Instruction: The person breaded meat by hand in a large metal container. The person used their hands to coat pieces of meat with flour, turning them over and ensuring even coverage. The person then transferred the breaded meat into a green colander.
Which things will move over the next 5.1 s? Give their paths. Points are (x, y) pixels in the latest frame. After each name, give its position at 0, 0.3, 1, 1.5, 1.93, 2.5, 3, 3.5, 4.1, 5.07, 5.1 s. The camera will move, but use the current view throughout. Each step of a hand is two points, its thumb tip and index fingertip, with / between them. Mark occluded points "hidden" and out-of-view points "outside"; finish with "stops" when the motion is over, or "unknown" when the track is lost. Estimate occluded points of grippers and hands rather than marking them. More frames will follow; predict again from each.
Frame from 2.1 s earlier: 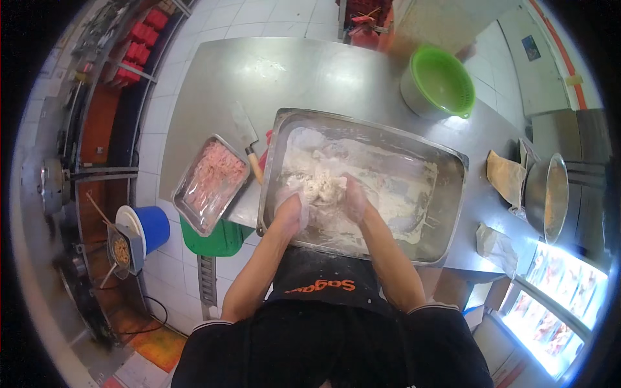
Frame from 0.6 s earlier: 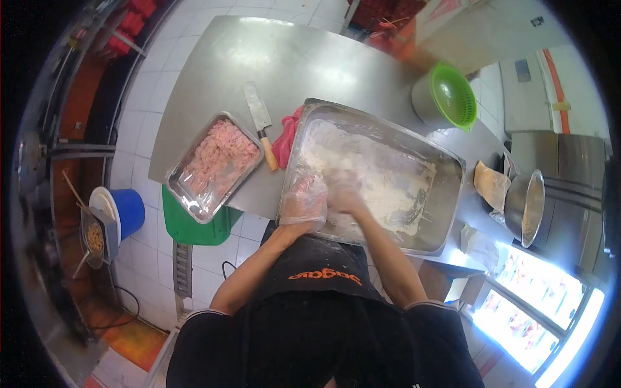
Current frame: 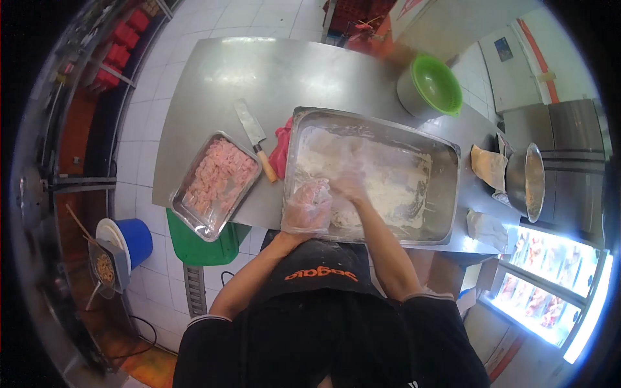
bunch of floured meat pieces: (343, 175) (339, 171) (340, 177) (353, 181) (358, 180) (336, 164) (349, 194) (347, 193) (343, 199) (342, 169) (342, 169)
left hand: (327, 203)/(323, 186) (325, 203)/(322, 189) (323, 211)/(321, 198) (325, 211)/(327, 198) (325, 211)/(327, 198) (322, 212)/(322, 198) (323, 209)/(324, 196) (326, 208)/(326, 195) (320, 211)/(320, 197) (313, 209)/(310, 198) (311, 209)/(308, 198)
right hand: (329, 174)/(333, 158) (329, 177)/(334, 173) (325, 178)/(326, 179) (324, 196)/(328, 188) (334, 187)/(339, 173) (315, 162)/(320, 149) (341, 197)/(340, 190) (348, 153)/(360, 148) (337, 199)/(336, 191) (310, 194)/(312, 184) (310, 191)/(312, 185)

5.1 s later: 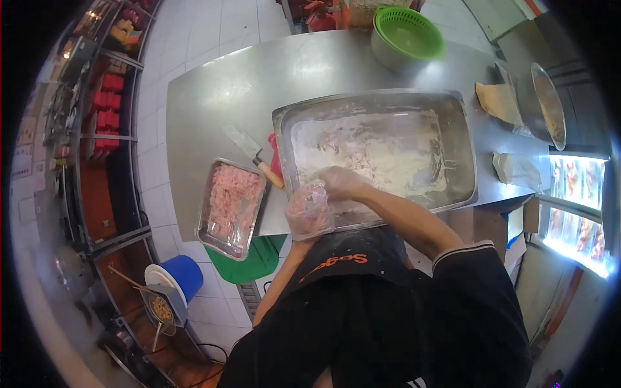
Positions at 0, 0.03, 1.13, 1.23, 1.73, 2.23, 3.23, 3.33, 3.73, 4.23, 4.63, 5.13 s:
bunch of floured meat pieces: (345, 151) (345, 151) (361, 151) (350, 149) (357, 161) (362, 164) (361, 159) (361, 159) (359, 164) (363, 165) (345, 152) (362, 157)
right hand: (322, 186)/(323, 176) (320, 184)/(322, 177) (355, 170)/(353, 152) (348, 178)/(350, 156) (332, 135)/(342, 127) (360, 146)/(365, 151) (329, 187)/(326, 173) (326, 189)/(323, 175) (356, 181)/(354, 168) (355, 152)/(370, 149) (334, 160)/(339, 145) (360, 178)/(370, 173)

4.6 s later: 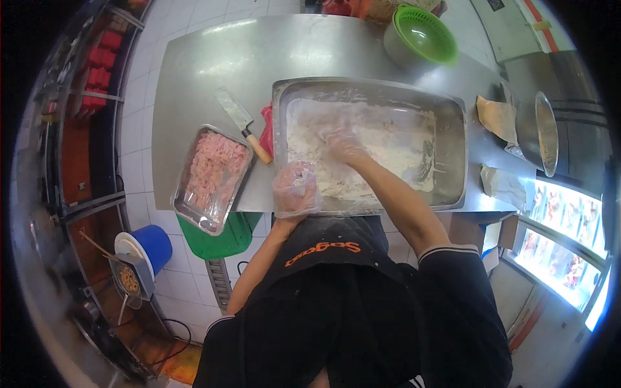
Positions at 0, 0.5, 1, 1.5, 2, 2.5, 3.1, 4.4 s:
bunch of floured meat pieces: (336, 138) (354, 145) (362, 156) (349, 149) (348, 154) (355, 151) (353, 150) (453, 83)
left hand: (312, 179)/(306, 169) (314, 180)/(310, 171) (314, 178)/(309, 170) (314, 180)/(309, 171) (312, 178)/(308, 170) (312, 176)/(308, 170) (312, 176)/(307, 168) (332, 197)/(330, 182)
right hand: (322, 145)/(329, 131) (347, 166)/(356, 163) (364, 139)/(364, 148) (339, 155)/(337, 133) (354, 134)/(362, 114) (364, 139)/(361, 119) (329, 139)/(332, 126) (451, 66)/(446, 58)

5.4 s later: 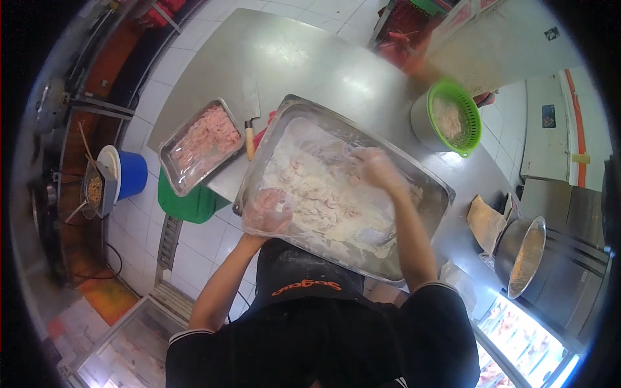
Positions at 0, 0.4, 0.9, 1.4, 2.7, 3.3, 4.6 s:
right hand: (353, 162)/(352, 154) (348, 172)/(348, 163) (344, 182)/(349, 174) (324, 212)/(328, 199) (329, 198)/(333, 187) (319, 186)/(321, 180) (455, 109)/(455, 109)

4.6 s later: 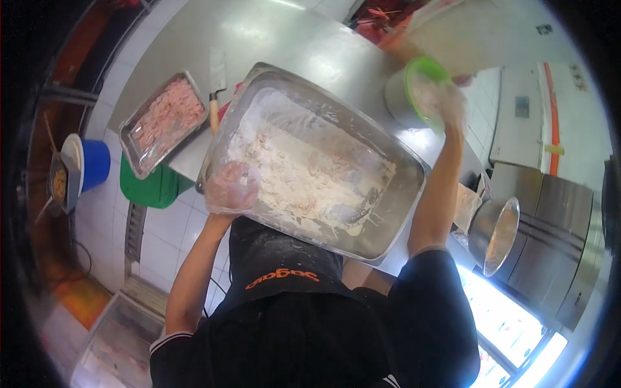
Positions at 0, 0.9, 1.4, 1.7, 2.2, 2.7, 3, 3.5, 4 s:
right hand: (436, 84)/(435, 85) (311, 211)/(315, 199) (322, 166)/(324, 162) (350, 170)/(351, 166) (355, 183)/(357, 177) (424, 88)/(429, 86) (270, 149)/(268, 138) (295, 165)/(300, 155) (347, 143)/(354, 130)

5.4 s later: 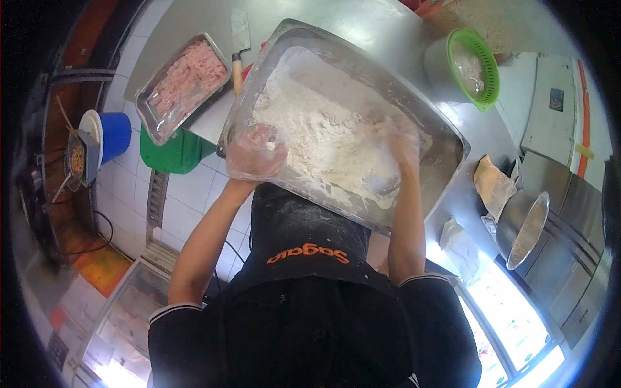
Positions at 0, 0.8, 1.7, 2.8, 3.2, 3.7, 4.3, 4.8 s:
right hand: (385, 123)/(393, 118) (365, 129)/(369, 118) (395, 127)/(404, 127) (428, 77)/(429, 71) (331, 126)/(330, 121) (322, 138)/(325, 126) (353, 109)/(352, 99) (370, 102)/(374, 95)

